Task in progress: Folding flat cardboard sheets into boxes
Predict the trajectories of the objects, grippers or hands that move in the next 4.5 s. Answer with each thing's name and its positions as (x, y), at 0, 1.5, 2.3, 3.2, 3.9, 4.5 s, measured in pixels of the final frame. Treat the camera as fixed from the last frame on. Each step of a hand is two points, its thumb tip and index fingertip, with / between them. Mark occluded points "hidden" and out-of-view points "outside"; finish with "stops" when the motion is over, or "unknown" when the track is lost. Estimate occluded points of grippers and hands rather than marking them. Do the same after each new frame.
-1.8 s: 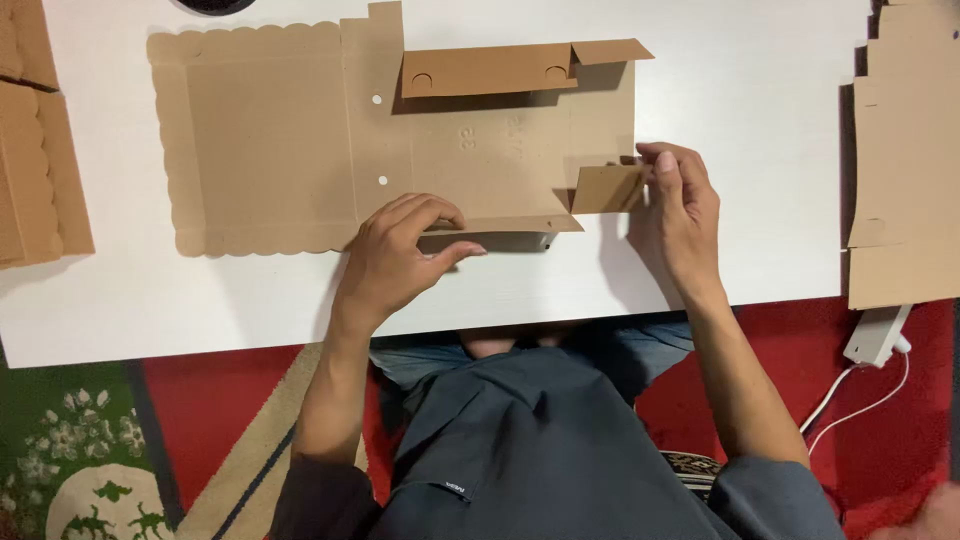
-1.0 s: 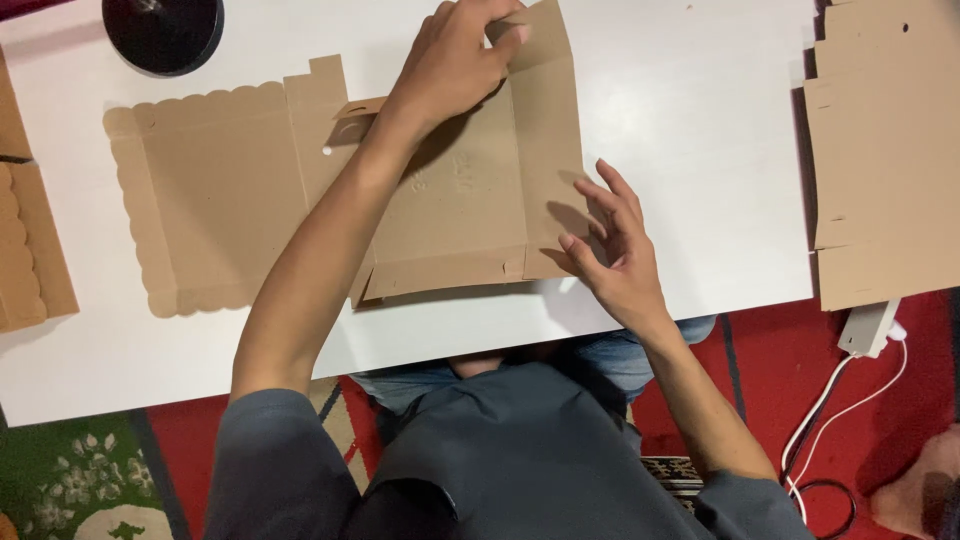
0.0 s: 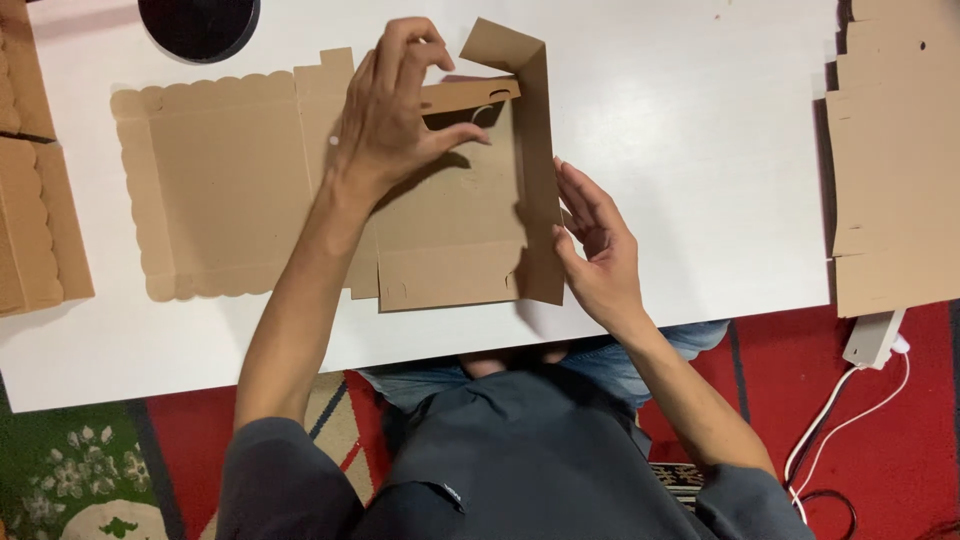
left hand: (497, 139)/(443, 60) (480, 59)/(474, 73) (494, 59)/(489, 66) (503, 124)/(497, 84) (460, 44)/(480, 24) (360, 123)/(300, 30)
right hand: (557, 228)/(565, 170) (540, 60)/(504, 42) (566, 55)/(549, 4) (554, 57)/(547, 22) (513, 110)/(526, 72) (427, 136)/(404, 123)

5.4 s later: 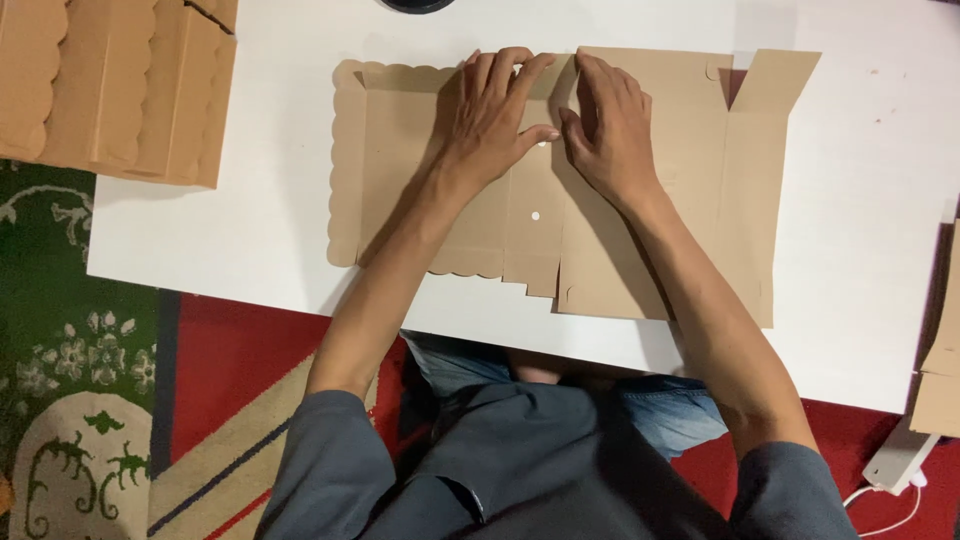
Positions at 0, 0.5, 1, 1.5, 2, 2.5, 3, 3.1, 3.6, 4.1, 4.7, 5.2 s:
left hand: (558, 136)/(550, 57) (529, 161)/(504, 88) (505, 165)/(519, 109) (434, 137)/(399, 109) (465, 151)/(447, 111) (448, 170)/(438, 122) (476, 162)/(459, 120) (493, 164)/(495, 120) (407, 156)/(395, 118) (471, 152)/(462, 111) (452, 157)/(443, 114) (396, 164)/(376, 124)
right hand: (569, 115)/(583, 52) (531, 161)/(532, 109) (524, 150)/(518, 114) (522, 143)/(518, 110) (507, 150)/(501, 108) (458, 160)/(455, 115) (500, 146)/(506, 103) (501, 149)/(500, 104) (507, 150)/(498, 104) (503, 154)/(493, 109) stops

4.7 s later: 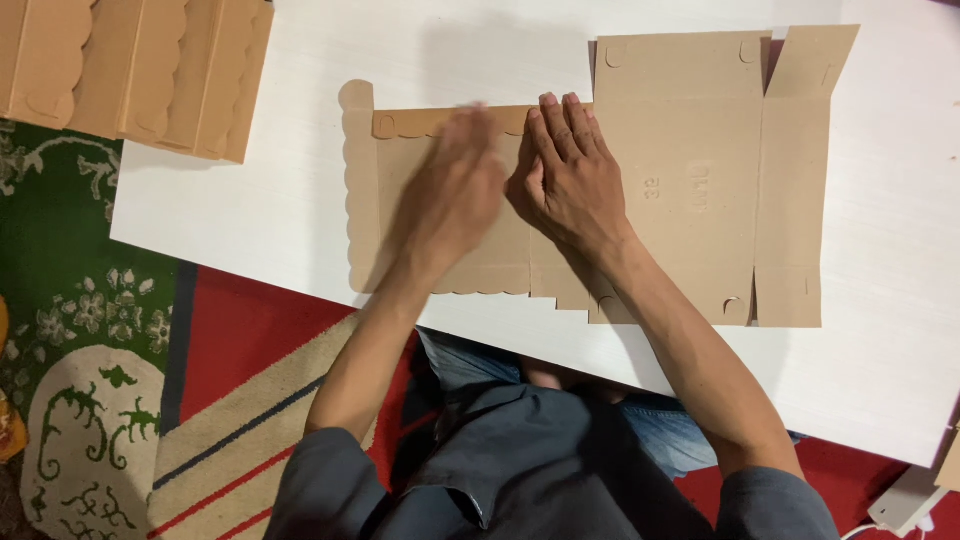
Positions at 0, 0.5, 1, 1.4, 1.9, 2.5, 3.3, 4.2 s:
left hand: (487, 156)/(482, 109) (428, 157)/(410, 113) (506, 174)/(510, 129) (495, 174)/(510, 124) (495, 175)/(508, 125) (492, 168)/(496, 120) (391, 119)/(343, 62) (400, 160)/(378, 118)
right hand: (536, 159)/(532, 111) (536, 160)/(530, 110) (542, 159)/(535, 110) (526, 151)/(521, 108) (525, 150)/(522, 101) (527, 156)/(515, 111) (507, 141)/(512, 113) (423, 159)/(418, 106)

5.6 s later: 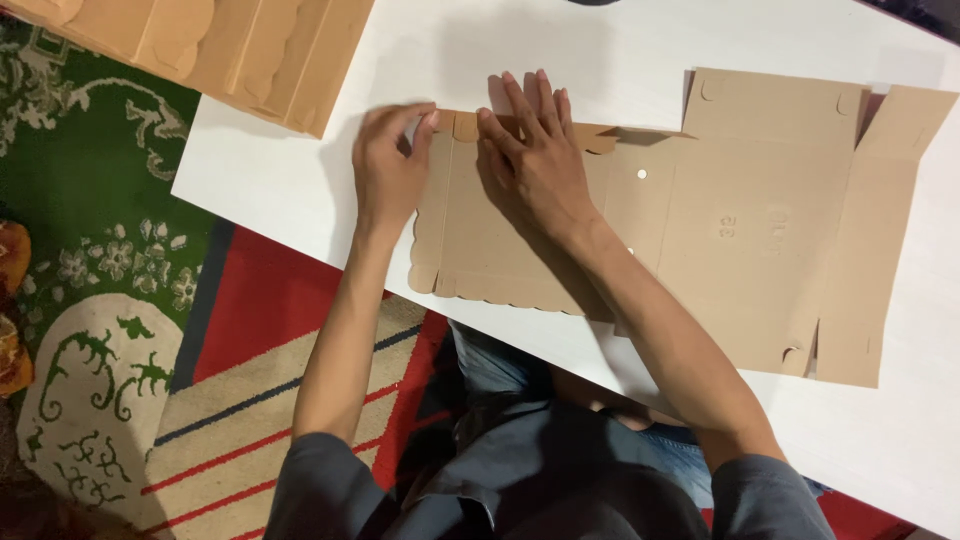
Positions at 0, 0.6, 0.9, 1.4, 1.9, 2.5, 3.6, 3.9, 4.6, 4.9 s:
brown cardboard box blank with scalloped lid: (667, 218) (750, 292) (817, 343) (829, 366) (829, 366) (833, 364) (832, 367) (826, 363) (796, 347) (789, 347)
left hand: (432, 123)/(435, 110) (560, 191)/(571, 187) (624, 244)/(640, 218) (630, 249)/(634, 214) (652, 251)/(647, 211) (635, 241)/(634, 202) (634, 245)/(645, 207) (629, 240)/(637, 205) (611, 255)/(631, 211) (667, 276)/(685, 240)
right hand: (489, 143)/(477, 110) (582, 205)/(571, 180) (651, 226)/(647, 203) (657, 240)/(653, 211) (657, 237)/(655, 207) (657, 237)/(655, 208) (656, 232)/(654, 206) (655, 229)/(652, 205) (720, 257)/(741, 216) (724, 254)/(728, 234)

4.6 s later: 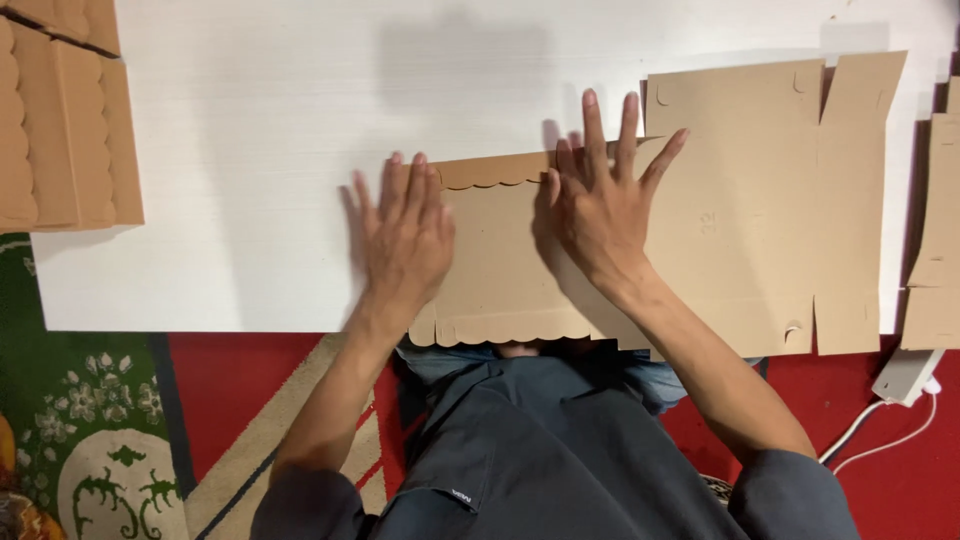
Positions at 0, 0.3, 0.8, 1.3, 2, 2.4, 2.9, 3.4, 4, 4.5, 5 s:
brown cardboard box blank with scalloped lid: (645, 222) (640, 225) (630, 224) (626, 222) (618, 206) (603, 209) (601, 211) (598, 212) stops
left hand: (451, 211)/(442, 163) (506, 208)/(508, 166) (498, 208)/(502, 165) (467, 212)/(458, 173) (499, 211)/(496, 165) (521, 192)/(507, 146) (544, 206)/(544, 147) (537, 206)/(528, 143) (538, 200)/(523, 139) (536, 200)/(523, 138) (544, 199)/(536, 141)
right hand: (545, 169)/(538, 122) (539, 165)/(543, 143) (531, 176)/(527, 150) (504, 174)/(494, 137) (513, 178)/(493, 135) (561, 177)/(558, 148) (557, 168)/(545, 129) (542, 158)/(529, 116) (569, 150)/(555, 123) (550, 161)/(533, 128) (563, 158)/(542, 119)

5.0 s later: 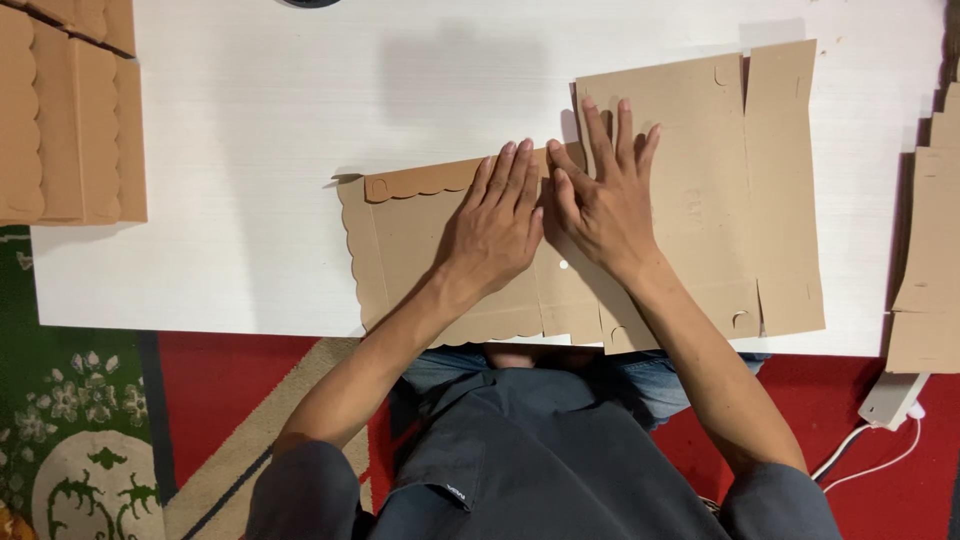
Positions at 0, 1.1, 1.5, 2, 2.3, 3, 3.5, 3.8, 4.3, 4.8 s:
brown cardboard box blank with scalloped lid: (591, 220) (582, 222) (580, 222) (588, 224) (636, 224) (631, 216) (628, 216) (609, 216) (603, 216) (575, 198)
left hand: (542, 211)/(537, 155) (482, 218)/(476, 169) (532, 216)/(529, 166) (474, 215)/(469, 171) (557, 203)/(565, 158) (498, 183)/(490, 136) (522, 188)/(502, 144) (474, 187)/(452, 146) (490, 188)/(476, 143) (438, 200)/(402, 169)
right hand: (562, 172)/(543, 135) (553, 178)/(537, 141) (552, 175)/(534, 142) (561, 176)/(550, 148) (560, 167)/(556, 131) (563, 161)/(560, 124) (552, 163)/(547, 125) (538, 169)/(531, 133) (497, 181)/(484, 138) (456, 168)/(447, 129)

